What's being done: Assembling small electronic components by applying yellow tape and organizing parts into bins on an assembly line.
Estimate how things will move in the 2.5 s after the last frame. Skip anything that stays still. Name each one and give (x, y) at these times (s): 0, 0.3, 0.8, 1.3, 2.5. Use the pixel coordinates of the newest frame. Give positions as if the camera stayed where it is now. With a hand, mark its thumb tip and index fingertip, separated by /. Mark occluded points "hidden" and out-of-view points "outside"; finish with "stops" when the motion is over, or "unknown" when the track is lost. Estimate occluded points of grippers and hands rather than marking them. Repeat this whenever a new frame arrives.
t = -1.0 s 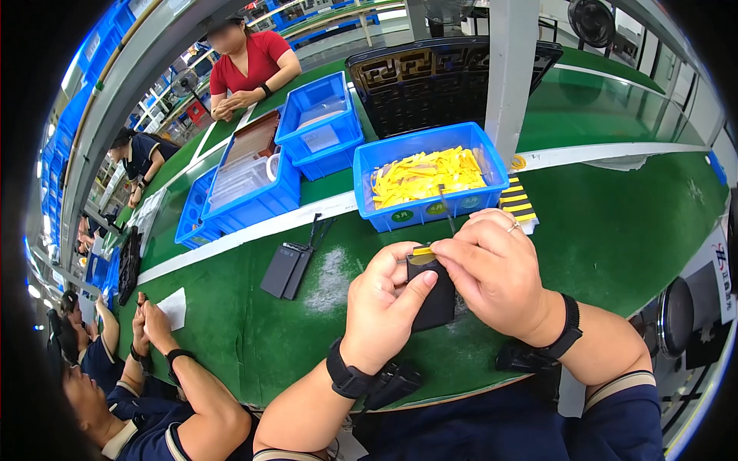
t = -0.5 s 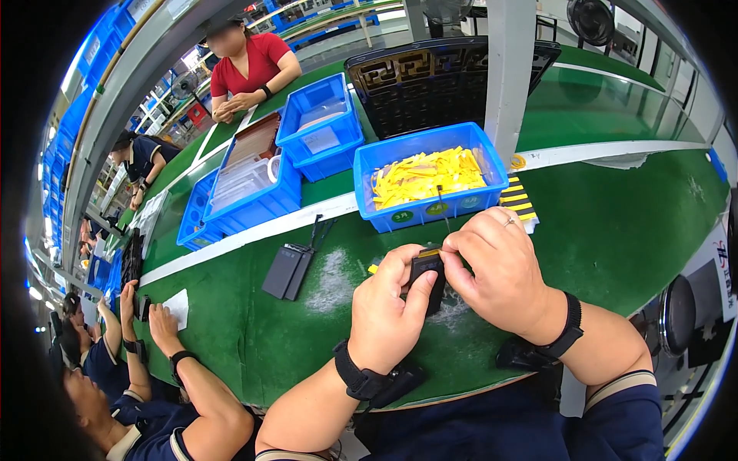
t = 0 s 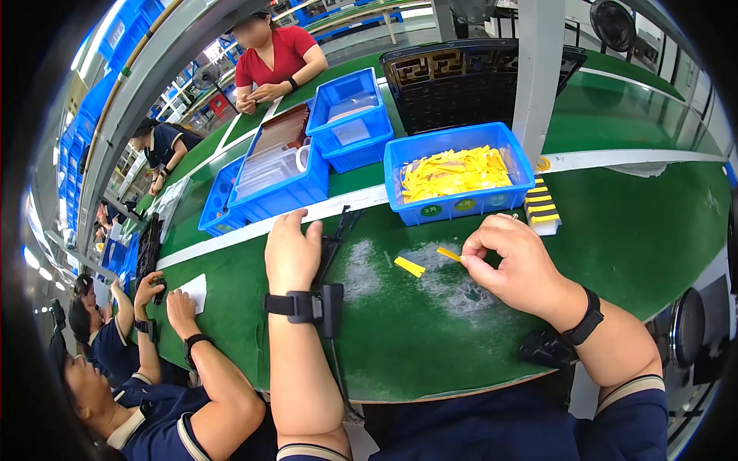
small bunch of yellow strips: (409, 266) (412, 266) (415, 266) (418, 266) (413, 242)
left hand: (312, 223)/(304, 215) (447, 271)/(455, 248) (401, 256)/(403, 240) (405, 265)/(408, 251) (396, 247)/(394, 244)
right hand: (472, 261)/(477, 257) (462, 272)/(467, 268) (467, 265)/(469, 256) (468, 268)/(471, 261) (463, 266)/(464, 261)

